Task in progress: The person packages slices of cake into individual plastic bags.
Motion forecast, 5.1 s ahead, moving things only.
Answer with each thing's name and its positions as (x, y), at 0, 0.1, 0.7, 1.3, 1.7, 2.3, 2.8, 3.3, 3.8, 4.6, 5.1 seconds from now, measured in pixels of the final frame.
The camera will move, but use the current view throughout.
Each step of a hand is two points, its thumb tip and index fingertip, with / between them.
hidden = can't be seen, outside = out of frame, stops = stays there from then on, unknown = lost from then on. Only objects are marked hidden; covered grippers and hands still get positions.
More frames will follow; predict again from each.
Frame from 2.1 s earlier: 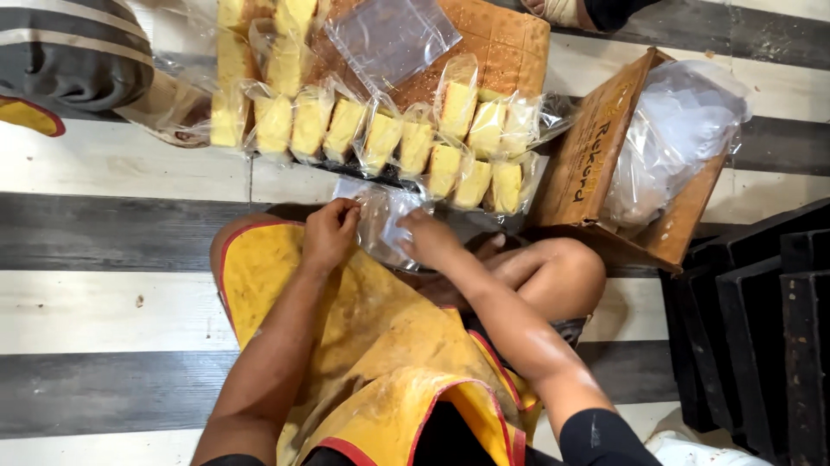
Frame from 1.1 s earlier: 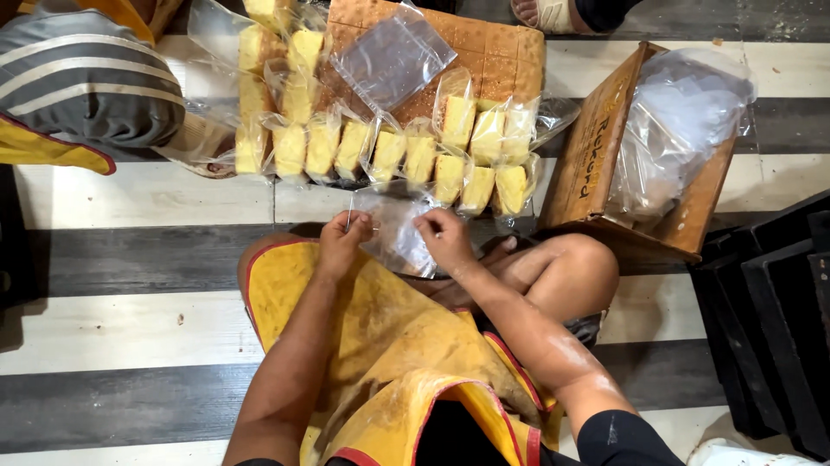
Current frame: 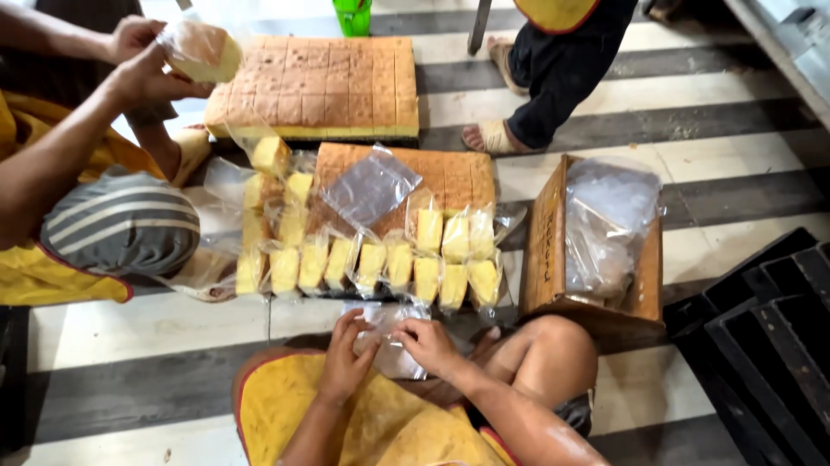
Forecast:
clear plastic bag: (386, 339) (387, 338) (401, 343) (390, 342) (400, 349) (385, 343) (380, 346) (377, 337) (379, 346) stops
left hand: (376, 340)/(371, 330) (376, 339)/(368, 328) (394, 344)/(387, 346) (384, 351)/(379, 329) (399, 356)/(399, 342) (391, 369)/(393, 363) (398, 247)/(397, 243) (397, 221)/(380, 187) (395, 216)/(394, 206) (397, 234)/(391, 226) (410, 228)/(405, 226)
right hand: (393, 333)/(395, 332) (395, 331)/(400, 330) (392, 340)/(399, 344) (401, 342)/(395, 331) (406, 324)/(406, 321) (395, 352)/(395, 348) (389, 338)/(388, 339) (385, 339)/(383, 341) (385, 346)/(384, 348) (383, 345)/(380, 346) (383, 345)/(378, 343)

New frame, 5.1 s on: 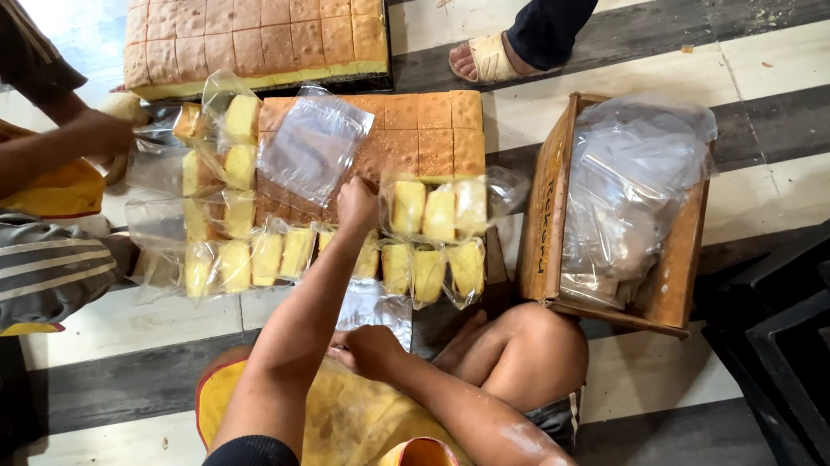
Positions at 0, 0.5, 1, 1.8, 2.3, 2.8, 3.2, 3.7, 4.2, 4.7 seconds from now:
clear plastic bag: (335, 352) (334, 356) (332, 350) (347, 346) (340, 359) (316, 334) (297, 334) (266, 343) (295, 316) (344, 178)
yellow cake slice with brown crust: (367, 192) (366, 192) (368, 175) (297, 365) (313, 374) (292, 357) (281, 345) (254, 347) (291, 315) (342, 178)
left hand: (375, 192)/(371, 189) (386, 205)/(376, 199) (378, 188)/(344, 171) (315, 380)/(273, 340) (326, 389)/(298, 331) (313, 358)/(279, 330) (283, 346)/(284, 331) (274, 345)/(266, 331) (304, 322)/(261, 310) (343, 209)/(314, 167)
right hand: (330, 354)/(329, 347) (329, 356)/(327, 349) (324, 349)/(323, 340) (337, 320)/(339, 310) (327, 332)/(327, 324) (314, 380)/(302, 377) (321, 373)/(316, 372) (313, 391)/(307, 395) (313, 400)/(309, 398) (373, 335)/(375, 326)

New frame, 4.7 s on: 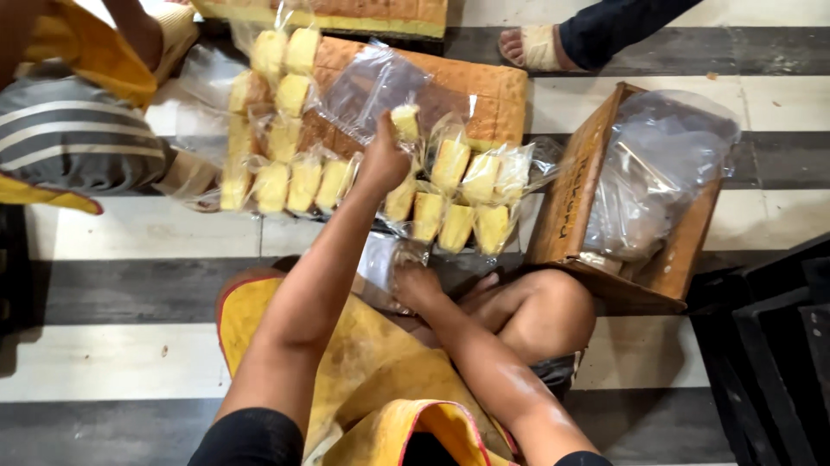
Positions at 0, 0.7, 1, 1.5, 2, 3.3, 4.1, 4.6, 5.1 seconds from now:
clear plastic bag: (406, 126) (437, 147) stops
yellow cake slice with brown crust: (406, 124) (438, 150) stops
clear plastic bag: (405, 269) (391, 287) (380, 272) (364, 257) (391, 289) (387, 272) (375, 274) stops
flat stack of clear plastic bags: (371, 93) (371, 93) (371, 93) (371, 93) (371, 93) (371, 93) (388, 75) (378, 63) (383, 65)
left hand: (401, 154)/(382, 109) (379, 310)/(373, 276) (340, 252)/(344, 252) (342, 262)/(339, 264) (392, 296)/(380, 292) (380, 217)/(383, 211) (385, 98)/(363, 71) (373, 116)/(370, 100) (399, 151)/(382, 145)
right hand: (397, 285)/(399, 277) (390, 279)/(396, 278) (411, 259)/(406, 249) (402, 262)/(396, 260) (387, 279)/(395, 292) (395, 254)/(390, 251) (375, 271)/(374, 270) stops

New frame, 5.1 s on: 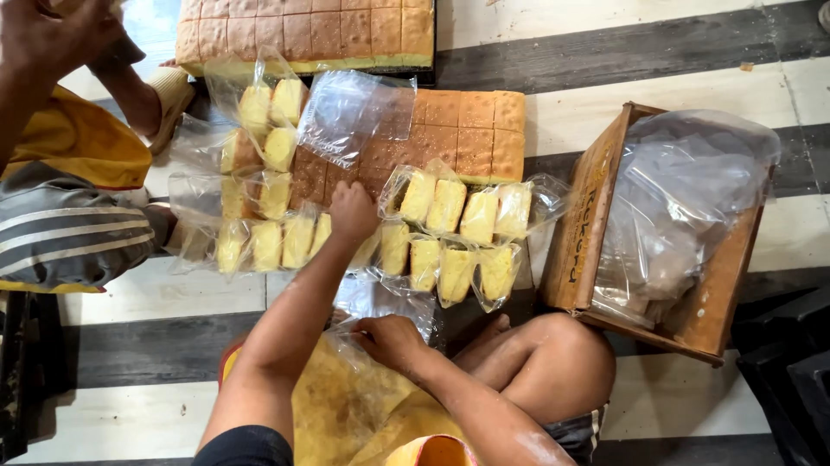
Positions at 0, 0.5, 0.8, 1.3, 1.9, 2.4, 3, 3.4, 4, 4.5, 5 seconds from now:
clear plastic bag: (350, 339) (359, 340) (362, 341) (360, 342) (368, 337) (359, 361) (309, 360) (298, 357) (285, 344) (333, 357) (360, 379)
yellow cake slice with brown crust: (364, 189) (369, 185) (374, 181) (379, 181) (310, 238) (315, 374) (306, 366) (295, 362) (281, 339) (333, 353) (363, 380)
left hand: (377, 198)/(360, 193) (383, 187)/(357, 188) (386, 187)/(367, 186) (384, 199)/(366, 180) (303, 238)/(295, 213) (336, 384)/(307, 337) (331, 353)/(311, 323) (321, 353)/(321, 337) (305, 344)/(298, 314) (349, 358)/(325, 317) (375, 399)/(356, 337)
right hand: (355, 338)/(355, 333) (355, 337)/(353, 333) (353, 339)/(355, 335) (351, 337)/(351, 334) (364, 311)/(361, 308) (366, 317)/(365, 311) (341, 374)/(328, 372) (341, 380)/(334, 383) (348, 392)/(342, 392) (369, 354)/(375, 351) (391, 320)/(393, 320)

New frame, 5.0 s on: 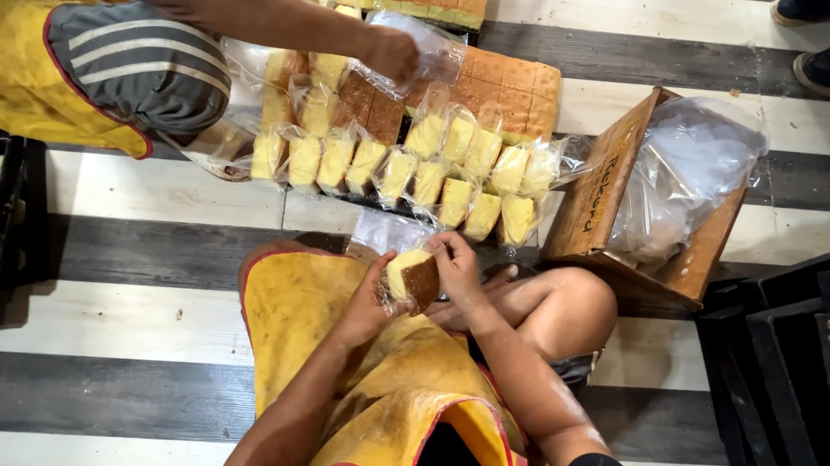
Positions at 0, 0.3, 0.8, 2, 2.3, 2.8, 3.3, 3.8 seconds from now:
clear plastic bag: (410, 278) (421, 278) (373, 228) (512, 173) stops
yellow cake slice with brown crust: (414, 278) (424, 279) (373, 220) (513, 173) stops
clear plastic bag: hidden hidden hidden (419, 246) (405, 266) (391, 247) (379, 231) (411, 268)
left hand: (413, 305)/(397, 252) (419, 298)/(406, 250) (374, 245)/(360, 221) (424, 226)/(420, 207) (395, 282)/(388, 247) (354, 229)/(360, 228) (361, 245)/(361, 233) (392, 268)/(385, 247)
right hand: (432, 240)/(431, 243) (449, 232)/(447, 236) (378, 288)/(392, 279) (404, 264)/(408, 267) (409, 275)/(408, 270) (422, 238)/(415, 230) (404, 250)/(403, 248) (420, 247)/(418, 244)

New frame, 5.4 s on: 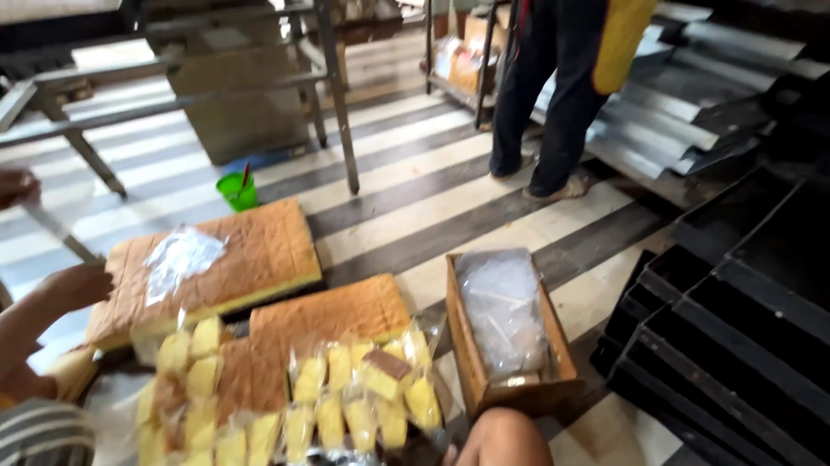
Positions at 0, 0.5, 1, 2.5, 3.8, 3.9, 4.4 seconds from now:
clear plastic bag: hidden (346, 459) outside outside outside outside outside
yellow cake slice with brown crust: (281, 353) (281, 353) (281, 353) outside outside outside outside
right hand: (348, 456)/(347, 452) outside/(343, 464) (338, 462)/(334, 455) (341, 447)/(340, 443) outside outside outside

